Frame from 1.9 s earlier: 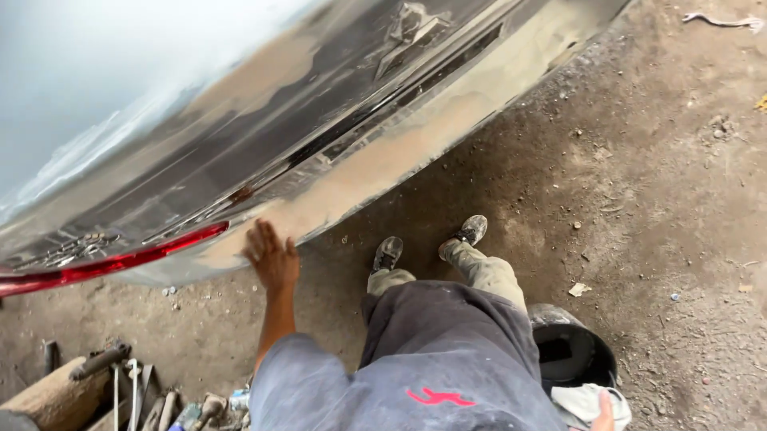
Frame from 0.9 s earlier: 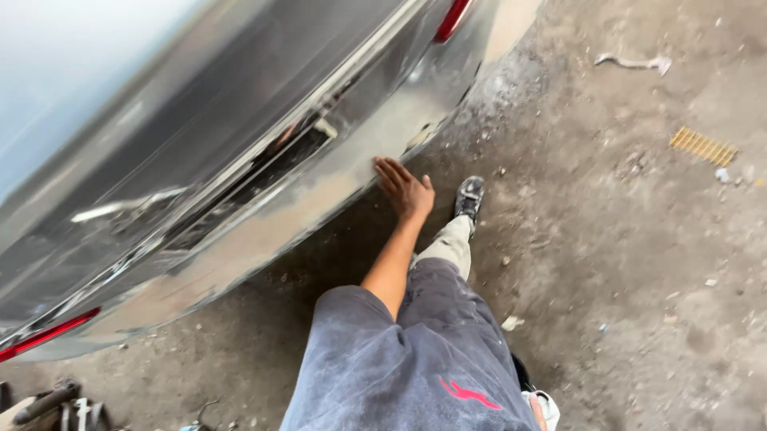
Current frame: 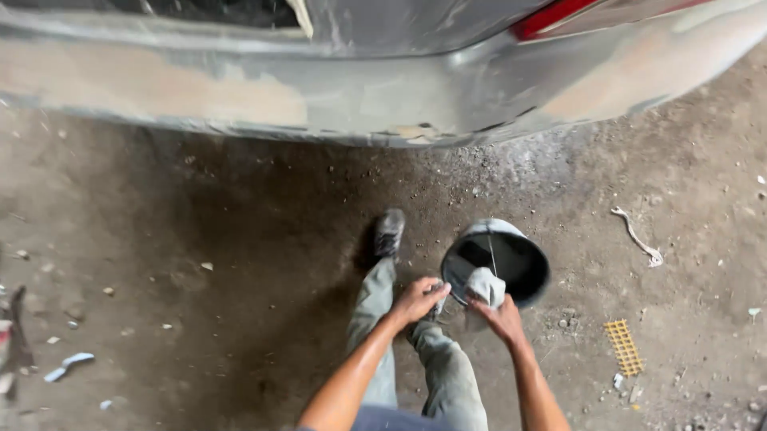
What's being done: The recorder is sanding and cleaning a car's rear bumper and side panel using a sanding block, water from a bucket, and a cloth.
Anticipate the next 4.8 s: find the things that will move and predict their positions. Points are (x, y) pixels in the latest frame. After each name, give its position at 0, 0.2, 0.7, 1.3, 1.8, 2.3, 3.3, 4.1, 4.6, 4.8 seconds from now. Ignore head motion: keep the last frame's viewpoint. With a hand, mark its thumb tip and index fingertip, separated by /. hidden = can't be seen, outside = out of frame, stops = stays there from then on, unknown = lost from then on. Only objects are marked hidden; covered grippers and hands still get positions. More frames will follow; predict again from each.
black plastic bucket: (495, 266) (453, 238) (425, 229) stops
white cloth: (484, 291) (460, 247) (395, 265) (350, 288) (354, 287) (350, 297) (294, 90) stops
dark sandpaper sheet: hidden hidden hidden hidden hidden (448, 243) (431, 129) (420, 128) (404, 131) (439, 129)
left hand: (447, 290)/(439, 282) (427, 285)/(425, 283) (390, 257)/(400, 256) (350, 281)/(349, 276) (353, 281)/(351, 276) (348, 289)/(346, 283) (305, 107)/(298, 69) (310, 99)/(301, 64) stops
right hand: (471, 301)/(478, 297) (447, 260)/(455, 258) (399, 286)/(397, 265) (420, 236)/(436, 217) (435, 232)/(442, 221) (443, 248)/(451, 245) (413, 126)/(429, 138) (411, 120)/(418, 139) (421, 121)/(428, 139) (430, 117)/(436, 134)

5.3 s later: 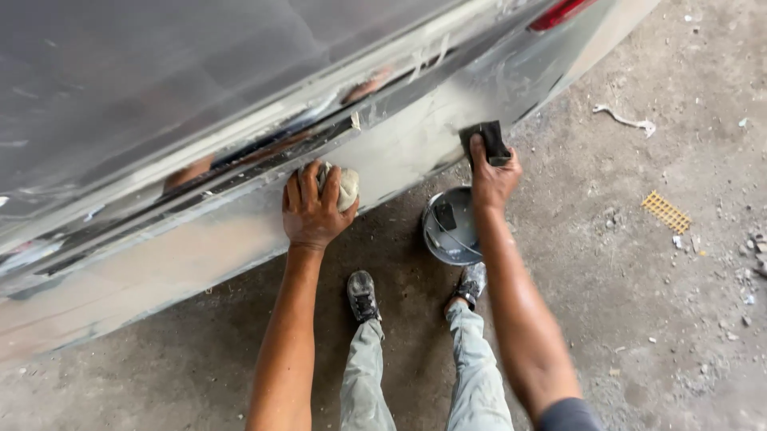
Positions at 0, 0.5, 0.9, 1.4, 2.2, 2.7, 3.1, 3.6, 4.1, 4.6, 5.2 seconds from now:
dark sandpaper sheet: (484, 142) (455, 160) (507, 127) (505, 139) (512, 130) (516, 163) (650, 26) (512, 177) (520, 131) (471, 163) (492, 140)
right hand: (457, 149)/(467, 159) (456, 157)/(467, 170) (494, 131)/(507, 139) (506, 128)/(519, 143) (512, 120)/(524, 136) (500, 161)/(520, 166) (611, 51)/outside (501, 178)/(526, 171) (484, 137)/(506, 153) (476, 158)/(494, 171) (444, 193)/(482, 153)

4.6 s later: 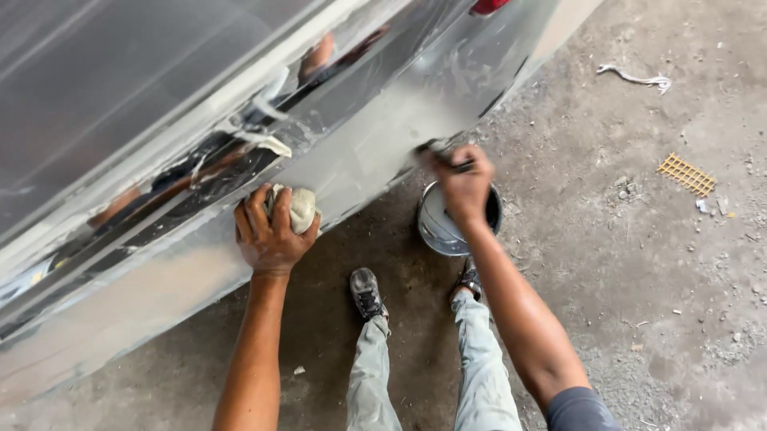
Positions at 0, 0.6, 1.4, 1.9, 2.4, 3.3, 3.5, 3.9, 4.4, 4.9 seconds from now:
white cloth: (295, 210) (295, 203) (297, 202) (297, 204) (299, 207) (611, 362) outside outside (620, 321) (625, 254)
dark sandpaper sheet: (441, 156) (461, 129) (448, 132) (439, 133) (461, 142) hidden hidden hidden hidden hidden
left hand: (312, 202)/(285, 185) (314, 203)/(287, 185) (316, 201)/(289, 184) (315, 201)/(290, 184) (317, 201)/(290, 185) (612, 361)/(608, 336) outside/(737, 413) outside (654, 309)/(637, 304) (609, 240)/(594, 243)
right hand: (447, 150)/(467, 163) (414, 191)/(449, 147) (417, 187)/(451, 149) (416, 190)/(429, 142) (460, 194)/(464, 154) (651, 325)/(576, 318) outside/(664, 425) outside/(641, 426) (620, 369)/(596, 339) (659, 313)/(641, 283)

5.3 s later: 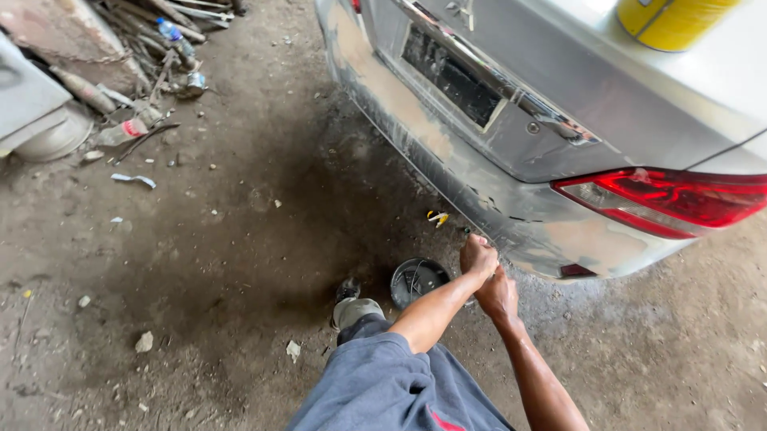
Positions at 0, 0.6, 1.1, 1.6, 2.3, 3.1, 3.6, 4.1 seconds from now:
white cloth: (488, 249) (507, 275) (498, 304) (476, 291) (451, 276) (398, 294) stops
left hand: (489, 247)/(483, 243) (512, 290)/(509, 246) (492, 294)/(503, 289) (463, 286)/(472, 275) (448, 299)/(445, 276) (396, 282)/(398, 291) (398, 285)/(398, 293) (403, 289)/(402, 298)
right hand: (471, 275)/(491, 268) (496, 290)/(511, 257) (471, 310)/(480, 296) (470, 293)/(485, 282) (457, 290)/(467, 275) (431, 294)/(431, 293) (404, 282)/(409, 274) (434, 270)/(435, 270)

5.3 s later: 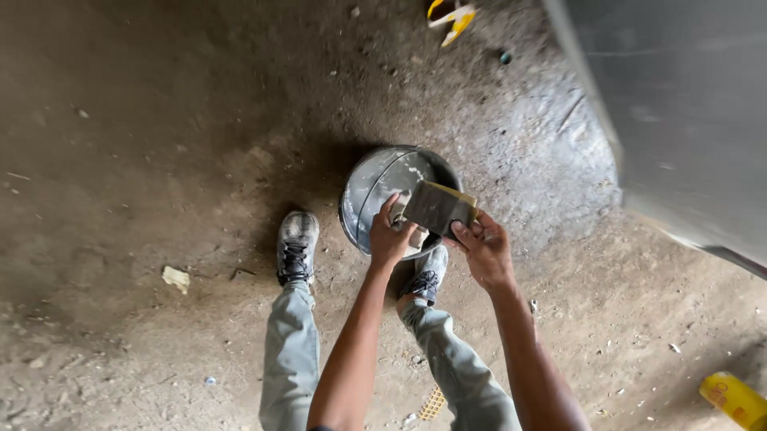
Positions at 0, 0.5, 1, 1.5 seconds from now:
white cloth: (409, 223) (496, 421) outside outside
dark sandpaper sheet: (439, 208) (525, 390) outside outside
left hand: (414, 224)/(391, 197) (512, 405)/(512, 348) outside outside
right hand: (457, 227)/(457, 207) (562, 390)/(543, 349) outside outside

